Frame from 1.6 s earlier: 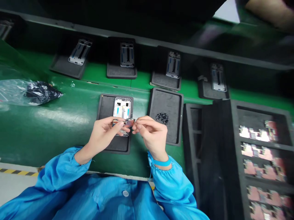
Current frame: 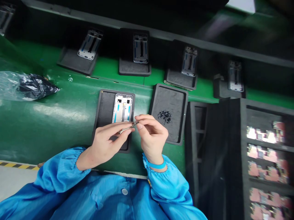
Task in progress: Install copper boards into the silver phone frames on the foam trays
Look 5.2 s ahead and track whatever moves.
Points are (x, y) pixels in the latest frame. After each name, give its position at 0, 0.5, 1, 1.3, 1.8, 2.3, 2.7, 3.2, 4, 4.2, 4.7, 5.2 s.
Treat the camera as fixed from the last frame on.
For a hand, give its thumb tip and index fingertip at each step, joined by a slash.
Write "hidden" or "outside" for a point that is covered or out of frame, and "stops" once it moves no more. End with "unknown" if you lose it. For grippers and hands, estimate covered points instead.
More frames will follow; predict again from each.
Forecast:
copper circuit board: (130, 126) (133, 127) (134, 129) (132, 129) (131, 128) (131, 127) (130, 128) (131, 128) (131, 130) (129, 129) (129, 126) (149, 113)
left hand: (129, 131)/(134, 125) (128, 132)/(136, 128) (129, 134)/(137, 130) (128, 132)/(135, 128) (127, 132)/(133, 126) (127, 131)/(134, 127) (126, 133)/(132, 126) (128, 133)/(135, 127) (128, 134)/(137, 129) (129, 133)/(135, 128) (126, 122)/(129, 127) (126, 112)/(128, 113)
right hand: (136, 123)/(137, 123) (137, 124)/(141, 127) (139, 127)/(146, 130) (138, 127)/(146, 124) (136, 125)/(141, 124) (136, 125)/(138, 126) (137, 125)/(137, 126) (136, 125)/(137, 126) (137, 126)/(138, 125) (137, 126)/(137, 123) (132, 140)/(130, 120) (139, 118)/(139, 108)

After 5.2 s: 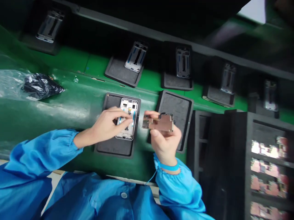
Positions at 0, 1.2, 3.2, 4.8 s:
copper circuit board: (159, 123) (131, 103) hidden hidden
foam tray with silver phone frame: (178, 68) (178, 68) (178, 68) (116, 124)
foam tray with silver phone frame: (45, 31) (45, 31) (61, 36) (109, 49)
left hand: (133, 119)/(134, 120) (128, 123)/(130, 125) (102, 36)/(96, 32) (108, 135)/(97, 115)
right hand: (147, 128)/(148, 117) (132, 108)/(132, 102) (152, 122)/(148, 121) (173, 117)/(169, 117)

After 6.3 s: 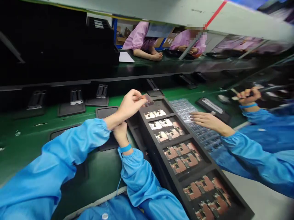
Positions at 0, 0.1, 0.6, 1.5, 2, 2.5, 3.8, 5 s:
copper circuit board: (147, 99) (116, 110) (71, 145) (70, 149) (70, 152) (70, 152) (68, 149) (69, 150)
left hand: (144, 101)/(140, 99) (117, 106)/(111, 105) (73, 144)/(74, 144) (72, 148)/(75, 151) (72, 150)/(73, 145) (72, 152)/(72, 145) (70, 147)/(71, 153) (72, 148)/(73, 151)
right hand: (109, 117)/(109, 116) (106, 118)/(106, 119) (84, 133)/(86, 133) (76, 142)/(74, 143) (76, 144)/(73, 143) (75, 145)/(74, 143) (77, 147)/(69, 144) (86, 138)/(86, 136)

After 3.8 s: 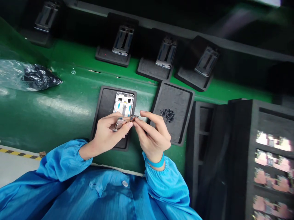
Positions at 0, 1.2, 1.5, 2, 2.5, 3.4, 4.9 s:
copper circuit board: (125, 121) (127, 123) (127, 123) (127, 124) (129, 126) (130, 131) (156, 127)
left hand: (132, 123)/(130, 129) (133, 124)/(132, 127) (133, 125)/(132, 127) (131, 124)/(132, 127) (132, 128)/(135, 127) (132, 129)/(139, 125) (172, 109)/(164, 116)
right hand: (135, 124)/(135, 119) (162, 126)/(161, 122) (163, 126)/(164, 123) (158, 123)/(153, 122) (140, 124)/(140, 125) (137, 124)/(139, 126) (164, 124)/(159, 127)

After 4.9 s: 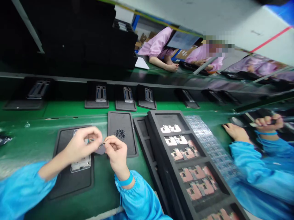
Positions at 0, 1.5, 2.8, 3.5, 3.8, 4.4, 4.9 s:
copper circuit board: (99, 147) (110, 138) (92, 151) (95, 149) (99, 147) (118, 130) (120, 130)
foam tray with silver phone frame: (147, 97) (64, 151) (73, 148) stops
foam tray with silver phone frame: (97, 95) (97, 95) (97, 95) (97, 95) (97, 95) (119, 96) (105, 117)
left hand: (103, 131)/(102, 137) (50, 166)/(41, 153) (95, 151)/(95, 152) (94, 146)/(92, 148) (101, 145)/(94, 133) (115, 99)/(112, 98) unknown
right hand: (103, 143)/(103, 146) (116, 134)/(116, 136) (97, 149)/(96, 148) (94, 155)/(95, 148) (98, 156)/(93, 146) (121, 131)/(115, 127) (118, 133)/(117, 129)

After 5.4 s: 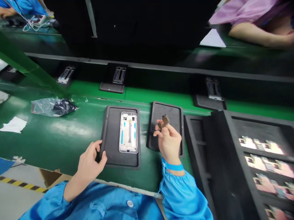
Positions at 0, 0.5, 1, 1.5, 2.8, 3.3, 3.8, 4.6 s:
copper circuit board: (163, 122) (143, 107) (130, 118) (130, 119) (130, 114) (158, 108) (231, 82) (231, 82)
foam tray with silver phone frame: (121, 136) (122, 135) (122, 135) (122, 135) (121, 134) (125, 126) (206, 94) (206, 94)
left hand: (102, 149)/(101, 140) (130, 124)/(130, 121) (134, 144)/(138, 142) (130, 142)/(132, 143) (106, 128)/(103, 116) (103, 110)/(101, 99) (174, 77)/(168, 74) (250, 143)/(249, 140)
right hand: (160, 125)/(158, 123) (140, 112)/(142, 106) (131, 121)/(131, 115) (130, 120)/(129, 116) (158, 115)/(157, 115) (166, 126)/(162, 122) (165, 123)/(162, 125) (174, 120)/(174, 116)

